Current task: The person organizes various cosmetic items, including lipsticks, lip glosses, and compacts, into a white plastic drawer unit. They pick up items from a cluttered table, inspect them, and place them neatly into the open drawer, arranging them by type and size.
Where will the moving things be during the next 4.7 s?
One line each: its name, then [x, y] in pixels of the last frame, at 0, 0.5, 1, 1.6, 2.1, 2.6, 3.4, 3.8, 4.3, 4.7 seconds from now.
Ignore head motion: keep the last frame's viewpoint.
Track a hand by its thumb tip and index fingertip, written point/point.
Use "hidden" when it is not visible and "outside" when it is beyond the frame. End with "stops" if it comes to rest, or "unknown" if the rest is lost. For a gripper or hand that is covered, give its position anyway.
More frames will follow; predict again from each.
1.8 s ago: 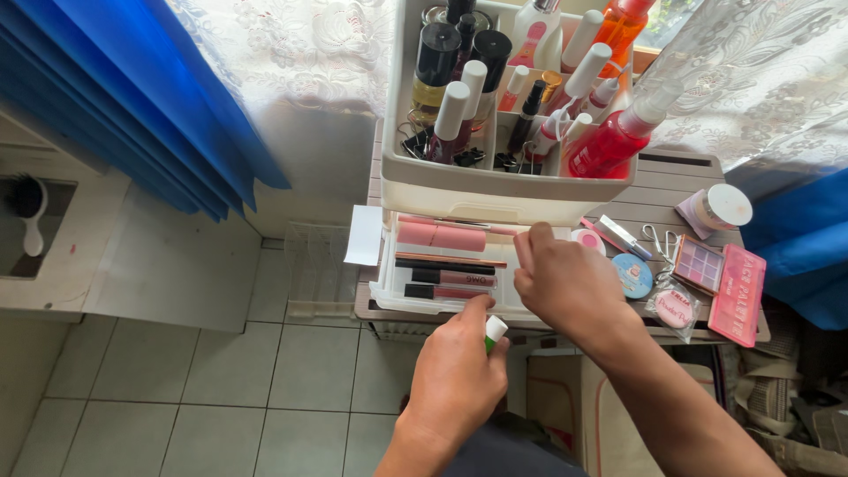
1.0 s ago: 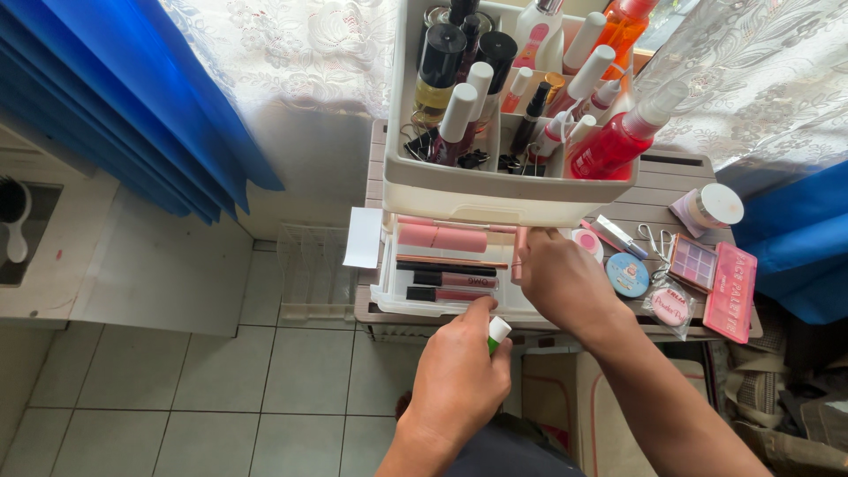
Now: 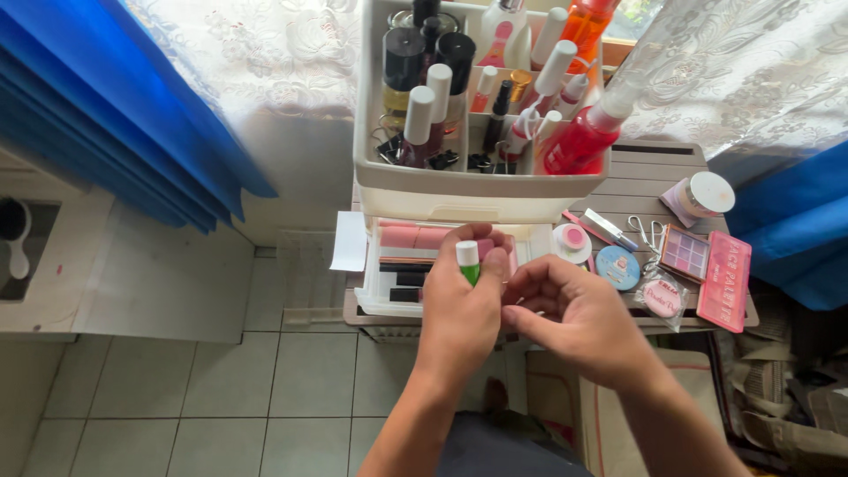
green lip balm with white cap: [468, 262] [471, 257] [476, 255] [453, 247] [471, 245] [502, 268] [527, 270] [526, 270] [521, 270] [532, 265]
rose-gold lipstick tube: [509, 261] [506, 265] [500, 255] [505, 263] [515, 243] [541, 255] stops
small mauve lip tint: [486, 246] [545, 256] [518, 256] hidden hidden hidden hidden hidden [536, 273] hidden
bunch of black-capped lip glosses and makeup pencils: [404, 277] [404, 277] [404, 277] [404, 277] [404, 277] [404, 277] [466, 274] [467, 253] [475, 250] [478, 257]
left hand: [497, 250]/[491, 232] [497, 247]/[483, 233] [497, 243]/[460, 232] [458, 260]/[457, 244] [483, 242]/[475, 237] [475, 247]/[476, 242] [431, 291]/[430, 268] [437, 283]/[424, 272] [456, 270]/[448, 262] [442, 283]/[443, 259]
right hand: [512, 313]/[512, 291] [534, 281]/[548, 223] [515, 263]/[526, 254] [507, 261]/[515, 258] [497, 279]/[501, 266] [504, 307]/[500, 233] [527, 305]/[527, 241] [524, 305]/[521, 240] [516, 301]/[514, 236] [528, 302]/[522, 235]

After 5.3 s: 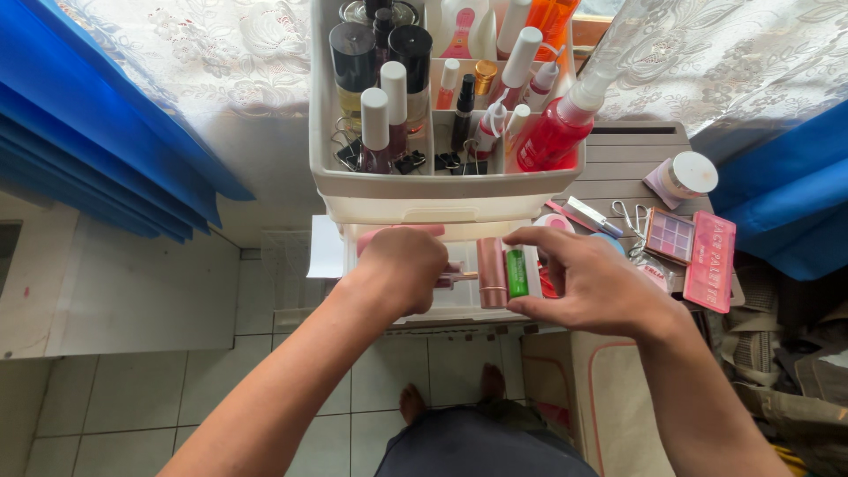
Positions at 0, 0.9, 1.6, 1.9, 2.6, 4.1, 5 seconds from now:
green lip balm with white cap: [515, 272] [474, 276] [471, 279] [470, 278] [469, 276] hidden [472, 284]
bunch of black-capped lip glosses and makeup pencils: [450, 276] [438, 312] [451, 288] [454, 287] [445, 274] [435, 274] [447, 275]
left hand: [414, 288]/[419, 284] [427, 305]/[425, 295] [440, 274]/[437, 278] [448, 271]/[451, 276] [430, 270]/[449, 266] [418, 275]/[423, 265] [437, 279]/[446, 244]
right hand: [516, 306]/[509, 238] [478, 297]/[454, 261] [483, 277]/[455, 256] [474, 275]/[456, 253] [471, 279]/[475, 267] [455, 288]/[438, 279] [489, 292]/[460, 271]

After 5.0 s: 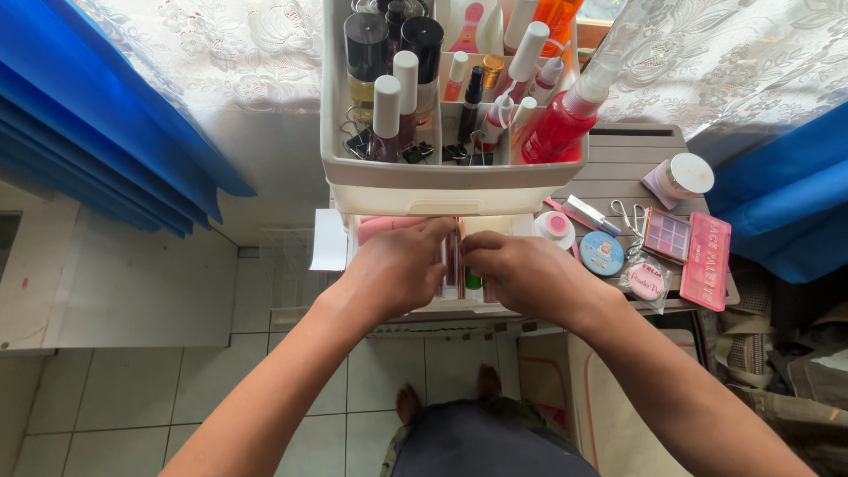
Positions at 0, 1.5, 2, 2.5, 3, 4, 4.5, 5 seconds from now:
bunch of black-capped lip glosses and makeup pencils: [452, 262] [441, 230] stops
thick pink mascara tube: [384, 227] [419, 240] [421, 253] [422, 254] [423, 226] [408, 257] [381, 261] [389, 230]
left hand: [439, 272]/[448, 238] [420, 270]/[408, 269] [400, 270]/[388, 240] [388, 259]/[387, 248] [394, 286]/[389, 280] [348, 234]/[344, 237] [348, 244]/[356, 233] [395, 260]/[387, 263]
right hand: [490, 286]/[462, 265] [461, 280]/[429, 250] [440, 292]/[412, 265] [437, 294]/[418, 264] [424, 288]/[417, 245] [428, 286]/[407, 253] [418, 284]/[390, 246] [418, 255]/[410, 218]

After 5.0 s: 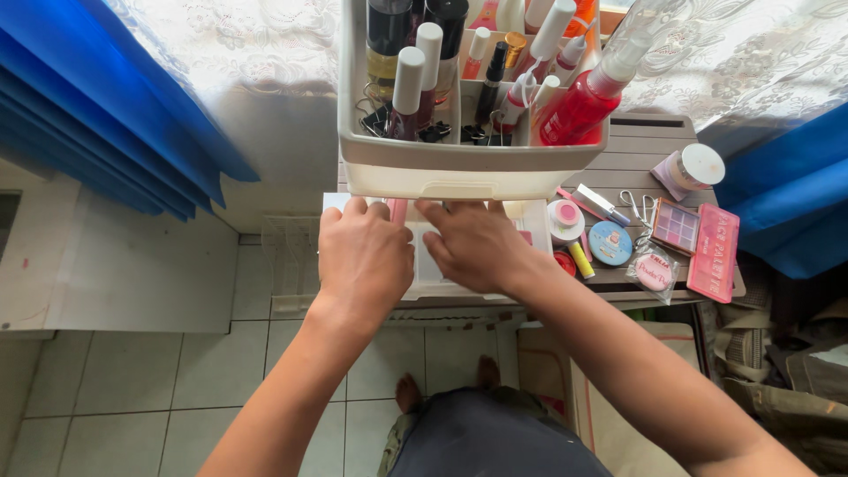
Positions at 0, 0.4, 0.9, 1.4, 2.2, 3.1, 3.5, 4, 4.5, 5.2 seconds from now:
thick pink mascara tube: [399, 216] [394, 213] [388, 240] [388, 240] [388, 240] [388, 240] [388, 240] [388, 240] [388, 240] [396, 245]
black and pink mascara tube: hidden hidden hidden hidden [425, 210] [424, 224] [413, 233] [411, 243] [417, 248] [420, 250]
left hand: [405, 246]/[397, 249] [391, 251]/[392, 256] [390, 251]/[393, 254] [391, 254]/[395, 253] [392, 239]/[398, 228] [395, 240]/[400, 218] [363, 224]/[368, 211] [383, 251]/[361, 243] [391, 253]/[373, 251] [390, 258]/[369, 247]
right hand: [428, 241]/[421, 204] [425, 243]/[416, 194] [438, 239]/[425, 196] [440, 254]/[431, 210] [449, 259]/[432, 229] [441, 265]/[416, 238] [429, 273]/[410, 259] [431, 250]/[409, 218] [416, 251]/[412, 231] [404, 264]/[395, 225]

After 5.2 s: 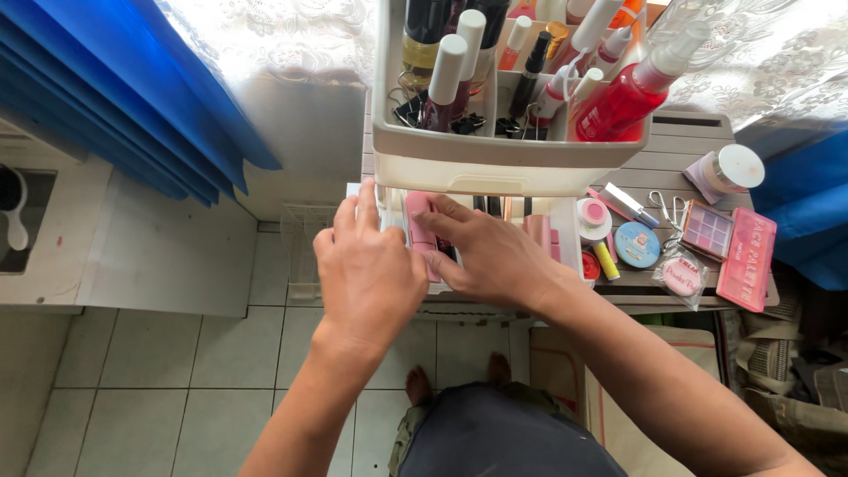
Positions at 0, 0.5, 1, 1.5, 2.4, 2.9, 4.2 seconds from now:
thick pink mascara tube: [423, 236] [418, 238] [417, 238] [430, 237] [434, 237] [418, 237] [443, 214]
slim pink cosmetic stick: hidden hidden hidden [401, 229] [420, 243] [419, 231] [419, 231]
left hand: [414, 250]/[393, 237] [398, 235]/[380, 188] [403, 258]/[374, 220] [407, 265]/[378, 233] [412, 236]/[374, 222] [374, 210]/[348, 206] [502, 267]/[508, 205]
right hand: [429, 256]/[420, 216] [431, 247]/[433, 208] [424, 258]/[436, 201] [427, 264]/[418, 224] [426, 260]/[425, 217] [414, 262]/[412, 215] [544, 259]/[544, 230]

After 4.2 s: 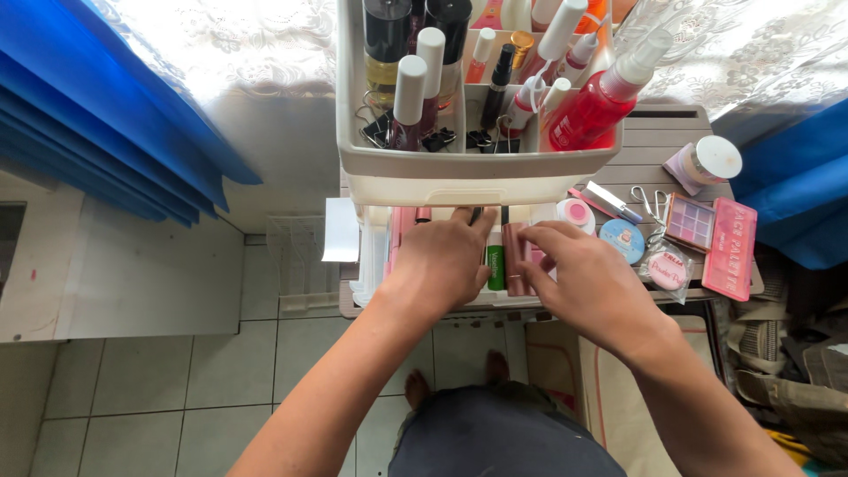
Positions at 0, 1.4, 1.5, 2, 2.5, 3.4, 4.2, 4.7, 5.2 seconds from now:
white and silver lip gloss tube: [612, 201] [612, 201] [612, 201] [612, 201] [612, 201] [612, 201] [612, 201] [609, 197] [591, 277]
left hand: [485, 275]/[487, 212] [388, 228]/[389, 220] [384, 228]/[381, 218] [401, 240]/[400, 231] [453, 269]/[456, 271] [609, 345]/[616, 335] [669, 298]/[664, 289] [659, 291]/[656, 280] [556, 284]/[567, 268]
right hand: [525, 266]/[523, 236] [460, 262]/[421, 236] [465, 260]/[418, 237] [523, 250]/[497, 227] [507, 266]/[503, 231] [627, 315]/[620, 311] [684, 258]/[679, 258] [624, 207]/[621, 202] [614, 270]/[599, 260]

